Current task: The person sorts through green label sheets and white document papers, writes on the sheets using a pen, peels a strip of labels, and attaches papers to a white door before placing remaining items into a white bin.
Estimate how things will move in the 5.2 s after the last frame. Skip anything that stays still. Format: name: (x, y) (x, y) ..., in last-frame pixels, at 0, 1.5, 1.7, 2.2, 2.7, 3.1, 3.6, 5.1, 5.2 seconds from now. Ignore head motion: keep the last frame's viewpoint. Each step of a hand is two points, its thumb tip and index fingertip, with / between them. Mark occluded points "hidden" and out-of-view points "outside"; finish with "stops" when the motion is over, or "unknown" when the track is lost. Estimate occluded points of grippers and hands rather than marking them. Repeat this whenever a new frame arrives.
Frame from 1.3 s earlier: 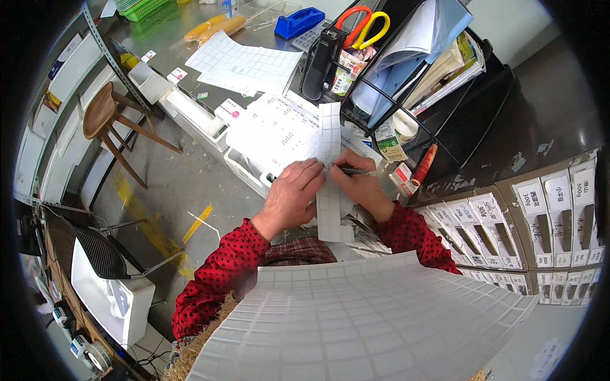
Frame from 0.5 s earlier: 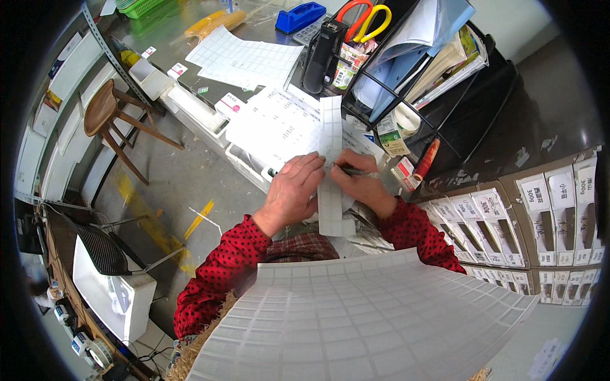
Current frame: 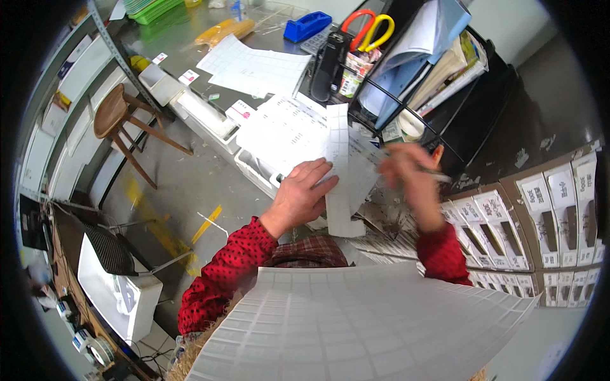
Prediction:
pen: (431, 173) (383, 208) (395, 187) (430, 190) (372, 170) (372, 172) (371, 176) (367, 184) (368, 184)
narrow strip of green labels: (337, 170) (246, 237) (246, 237) hidden hidden hidden hidden hidden hidden
large green label sheet: (353, 321) (302, 200) (327, 208) (346, 200) (334, 197) stops
left hand: (318, 196)/(334, 178) (252, 194)/(243, 167) (258, 211)/(259, 191) (266, 177)/(291, 167) (270, 191)/(285, 177) stops
right hand: (395, 156)/(388, 150) (386, 225)/(382, 218) (397, 204)/(395, 197) (420, 164)/(420, 151) (357, 164)/(358, 161) (352, 169)/(355, 169) (354, 172)/(359, 173) (351, 180)/(357, 182) (352, 180)/(357, 183)

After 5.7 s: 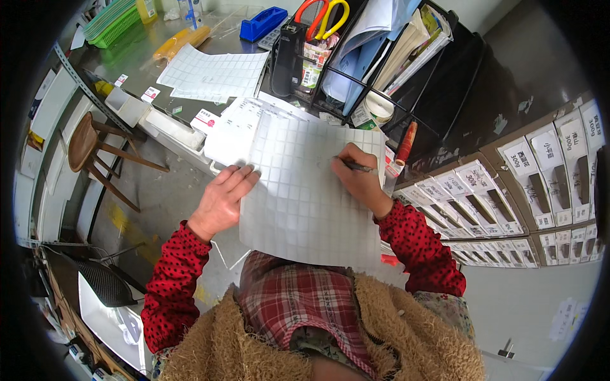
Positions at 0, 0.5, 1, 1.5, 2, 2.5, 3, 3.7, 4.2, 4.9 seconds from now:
pen: (355, 166) (354, 169) (355, 172) (408, 234) (307, 52) (127, 130) (178, 33) (241, 37) (246, 45) (254, 57)
narrow strip of green labels: hidden hidden hidden (278, 201) (130, 268) (104, 281) (88, 167) (187, 89) (190, 100) hidden
large green label sheet: (312, 191) (312, 191) (312, 191) (317, 163) (164, 123) (129, 188) (162, 94) (202, 92) (200, 100) (197, 104)
left hand: (250, 200)/(256, 184) (248, 196)/(256, 179) (248, 201)/(255, 185) (240, 180)/(255, 166) (127, 271)/(125, 262) (104, 284)/(103, 281) (81, 169)/(84, 161) (197, 81)/(203, 86) (210, 88)/(213, 91) (157, 127)/(165, 124)
right hand: (335, 162)/(341, 165) (335, 164)/(341, 168) (338, 168)/(342, 169) (386, 217)/(388, 206) (217, 79)/(228, 66) (123, 164)/(121, 155) (167, 61)/(165, 57) (231, 48)/(232, 46) (225, 37)/(239, 56) (246, 68)/(251, 59)

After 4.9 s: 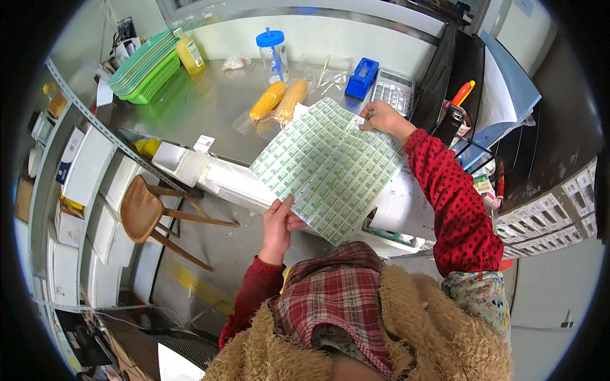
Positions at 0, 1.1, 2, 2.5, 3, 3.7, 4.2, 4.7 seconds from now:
pen: (368, 116) (319, 160) (315, 155) (311, 151) hidden hidden hidden hidden
large green label sheet: (326, 170) (319, 184) (319, 179) (316, 177) (316, 191) (318, 196) (306, 128) (346, 147)
left hand: (287, 199)/(292, 195) (284, 207)/(277, 189) (255, 183)/(272, 147) (240, 166)/(263, 138) (257, 158)/(281, 136) (285, 199)/(288, 169) (315, 132)/(310, 128) (346, 129)/(320, 132)
right hand: (363, 128)/(364, 118) (315, 154)/(304, 147) (316, 152)/(301, 142) (311, 151)/(298, 139) (309, 154)/(302, 143) (303, 156)/(294, 146) (335, 163)/(327, 145) (353, 119)/(347, 109)

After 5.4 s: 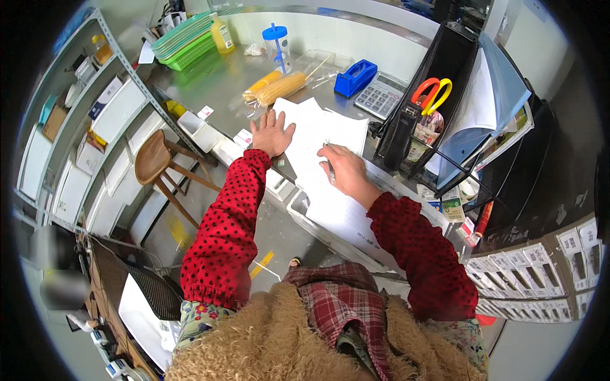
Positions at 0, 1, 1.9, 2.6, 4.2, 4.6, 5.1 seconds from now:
pen: (330, 168) (325, 116) (326, 143) (309, 151) (357, 191) (352, 208) outside
large green label sheet: (313, 152) (296, 82) (297, 117) (291, 117) (297, 226) (298, 192) (433, 325)
white printed table document: (351, 217) (351, 217) (351, 217) (351, 217) (360, 200) (359, 222) (476, 360)
left hand: (293, 126)/(280, 113) (278, 145)/(273, 129) (269, 134)/(268, 130) (282, 147)/(277, 143) (292, 231)/(303, 217) (290, 203)/(303, 200) (443, 323)/(451, 322)
right hand: (324, 163)/(324, 158) (327, 121)/(320, 114) (324, 149)/(325, 136) (315, 157)/(309, 143) (345, 197)/(356, 183) (348, 208)/(359, 207) outside/(458, 378)

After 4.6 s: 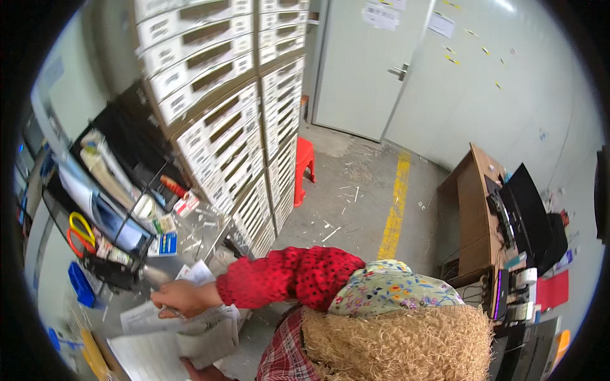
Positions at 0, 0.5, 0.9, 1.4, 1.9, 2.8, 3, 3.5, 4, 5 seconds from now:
pen: (170, 310) (413, 189) (492, 130) (510, 108) (507, 89) (484, 44) (482, 43) (513, 67) (503, 49) (487, 33)
large green label sheet: (172, 351) (274, 232) (396, 150) (447, 96) (464, 80) (447, 29) (450, 32) (474, 32) (472, 38) (471, 38)
white printed table document: (176, 307) (314, 178) (452, 109) (484, 93) (490, 79) (465, 40) (467, 42) (492, 47) (486, 49) (483, 46)
yellow tape strip with magnet: (472, 33) (472, 33) (472, 33) (472, 33) (472, 33) (481, 40) (480, 39) (515, 64) (505, 52) (485, 30)
left hand: (180, 358)/(179, 347) (269, 225)/(276, 212) (398, 145)/(393, 137) (449, 96)/(452, 94) (461, 82)/(461, 78) (447, 31)/(443, 27) (452, 32)/(447, 27) (475, 30)/(474, 24) (470, 35)/(468, 33) (469, 36)/(466, 34)
right hand: (170, 313)/(169, 304) (349, 179)/(340, 187) (480, 122)/(486, 118) (504, 103)/(509, 102) (503, 85)/(506, 85) (485, 45)/(484, 42) (484, 43)/(483, 41) (514, 65)/(514, 65) (504, 45)/(505, 46) (488, 34)/(487, 32)

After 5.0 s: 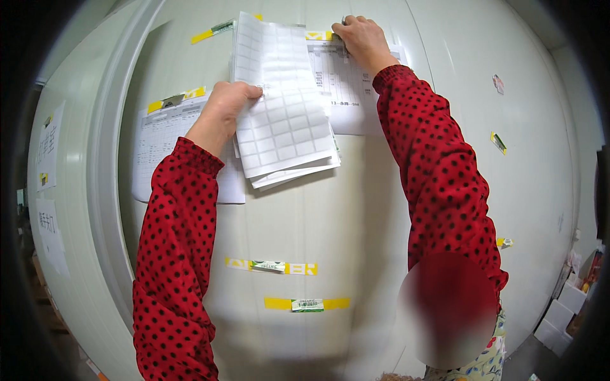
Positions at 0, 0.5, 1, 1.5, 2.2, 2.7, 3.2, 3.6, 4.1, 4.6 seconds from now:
pen: (344, 33) (344, 31) (322, 75) (179, 221) hidden hidden hidden hidden hidden hidden
large green label sheet: (281, 100) (281, 101) (164, 134) (96, 298) hidden hidden hidden hidden hidden hidden
white printed table document: (351, 90) (348, 87) (325, 90) (264, 102) hidden hidden hidden hidden hidden hidden
left hand: (260, 89)/(256, 93) (259, 90)/(254, 94) (130, 136)/(139, 125) (91, 316)/(91, 301) unknown
right hand: (350, 35)/(340, 28) (347, 38)/(339, 32) (323, 66)/(317, 59) (150, 210)/(144, 189) unknown

